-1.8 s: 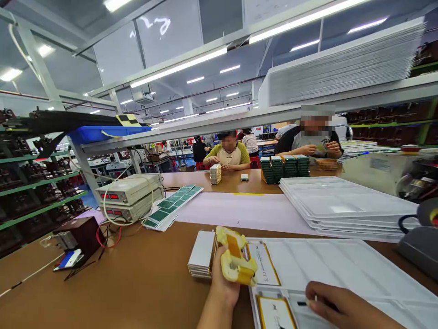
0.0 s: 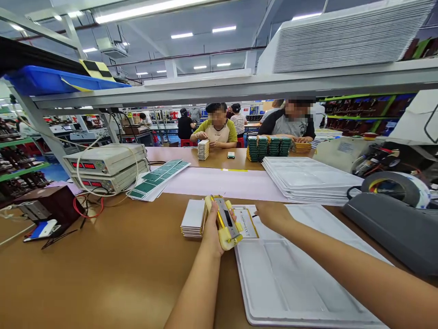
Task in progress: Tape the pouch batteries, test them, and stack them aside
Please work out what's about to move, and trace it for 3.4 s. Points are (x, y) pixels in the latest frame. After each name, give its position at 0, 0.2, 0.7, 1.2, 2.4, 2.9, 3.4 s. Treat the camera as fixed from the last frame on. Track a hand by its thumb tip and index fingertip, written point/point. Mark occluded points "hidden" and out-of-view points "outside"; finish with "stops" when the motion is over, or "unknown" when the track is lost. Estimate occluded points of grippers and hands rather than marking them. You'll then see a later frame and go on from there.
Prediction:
yellow plastic battery jig: (225, 227) (227, 227) (225, 229) hidden (201, 197) stops
thin black tweezers: (255, 215) (253, 211) (249, 200) (241, 206) (307, 240) stops
silver pouch battery with yellow edges: (246, 223) (246, 221) (246, 204) hidden hidden hidden hidden
right hand: (258, 210)/(259, 211) (256, 215)/(257, 215) (245, 202)/(247, 207) (246, 207)/(251, 214) (309, 243)/(310, 247) stops

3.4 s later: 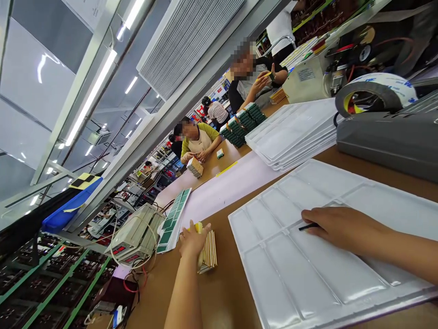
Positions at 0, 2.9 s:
yellow plastic battery jig: (199, 232) (184, 266)
thin black tweezers: (309, 227) (344, 200)
white plastic compartment tray: (322, 245) (307, 224)
left hand: (206, 224)/(191, 221) (170, 274)/(170, 271)
right hand: (308, 227)/(311, 228) (350, 198)/(341, 200)

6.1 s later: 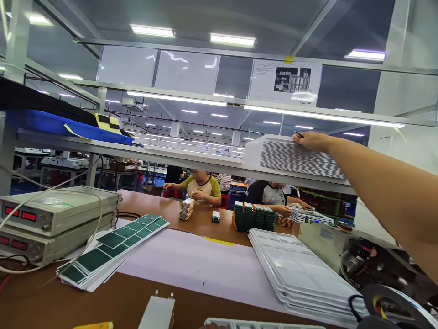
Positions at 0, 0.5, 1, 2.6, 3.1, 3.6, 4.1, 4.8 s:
yellow plastic battery jig: (94, 326) (94, 326) (94, 326) hidden hidden outside stops
thin black tweezers: (298, 134) hidden hidden hidden outside hidden outside outside

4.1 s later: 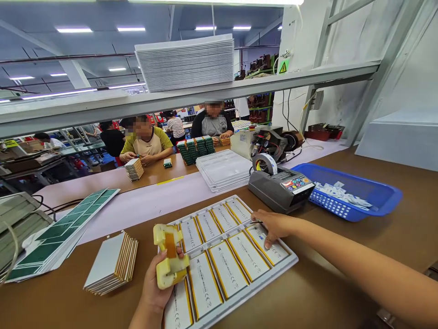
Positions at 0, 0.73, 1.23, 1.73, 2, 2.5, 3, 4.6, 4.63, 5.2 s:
yellow plastic battery jig: (170, 254) (171, 253) (169, 257) (170, 255) (169, 256) (169, 255) (168, 260) (166, 261) (166, 261) (156, 265)
thin black tweezers: (255, 221) (318, 187) (337, 207) (238, 234) (257, 226) (316, 189) (334, 205) (332, 207) (333, 206) (197, 263)
strip of white-backed tape: hidden hidden (305, 199) (246, 254) stops
strip of white-backed tape: hidden hidden hidden hidden hidden hidden (302, 202) (218, 275) stops
strip of white-backed tape: hidden hidden hidden hidden hidden hidden hidden (304, 201) (304, 201) (200, 285)
left hand: (170, 252)/(174, 247) (171, 252)/(175, 246) (171, 253)/(175, 246) (170, 254)/(176, 248) (172, 252)/(177, 246) (173, 250)/(176, 243) (172, 254)/(177, 248) (171, 254)/(175, 247) (171, 254)/(175, 247) (161, 256)/(165, 254)
right hand: (266, 246)/(253, 226) (309, 182)/(305, 179) (311, 198)/(318, 208) (248, 262)/(240, 240) (257, 219)/(252, 214) (309, 188)/(306, 183) (299, 198)/(306, 204) (309, 199)/(315, 207) (308, 197)/(315, 206) (201, 290)/(201, 266)

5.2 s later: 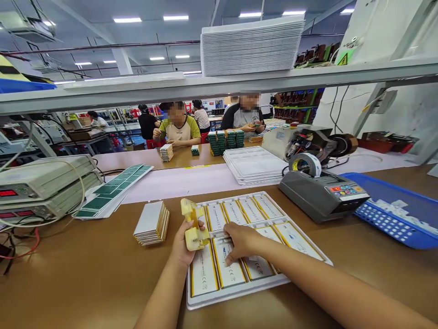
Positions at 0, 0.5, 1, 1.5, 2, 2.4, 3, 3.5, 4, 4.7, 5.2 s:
yellow plastic battery jig: (194, 225) (196, 222) (196, 221) (195, 223) (183, 223) (177, 222) (189, 224) (201, 225) (203, 224) stops
thin black tweezers: (223, 237) (268, 230) (322, 221) (388, 210) (199, 264) (205, 243) (230, 246) (285, 213) (295, 217) (296, 215) (304, 217)
strip of white-backed tape: hidden hidden hidden (354, 203) (203, 271) (202, 265) stops
left hand: (195, 221)/(197, 221) (199, 220)/(199, 216) (198, 220)/(200, 216) (197, 221)/(199, 217) (182, 221)/(185, 216) (176, 221)/(180, 212) (187, 222)/(191, 218) (202, 223)/(204, 221) (204, 222)/(207, 218) (204, 219)/(209, 217) (206, 219)/(209, 216)
right hand: (226, 260)/(227, 240) (329, 196)/(318, 192) (361, 189)/(353, 183) (345, 200)/(351, 212) (200, 280)/(203, 264) (206, 253)/(204, 242) (231, 251)/(227, 247) (284, 213)/(290, 219) (290, 229)/(293, 228) (291, 227)/(293, 227) (304, 232)/(302, 230)

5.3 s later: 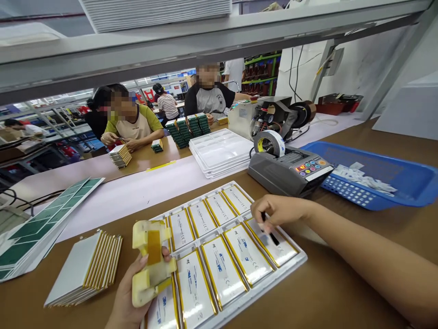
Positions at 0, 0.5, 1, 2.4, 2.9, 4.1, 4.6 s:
yellow plastic battery jig: (153, 260) (152, 262) (150, 263) (150, 265) (146, 270) (144, 272) (116, 275)
thin black tweezers: (264, 218) (249, 226) (246, 229) (223, 250) (199, 258) (198, 266) (170, 281)
left hand: (153, 258)/(160, 248) (150, 259)/(160, 251) (150, 259)/(159, 254) (150, 264)/(156, 258) (144, 270)/(151, 260) (142, 269)/(150, 264) (110, 274)/(124, 264)
right hand: (262, 237)/(262, 231) (245, 242)/(246, 237) (242, 243)/(243, 239) (221, 267)/(226, 263) (196, 270)/(199, 268) (197, 284)/(200, 279) (165, 297)/(169, 292)

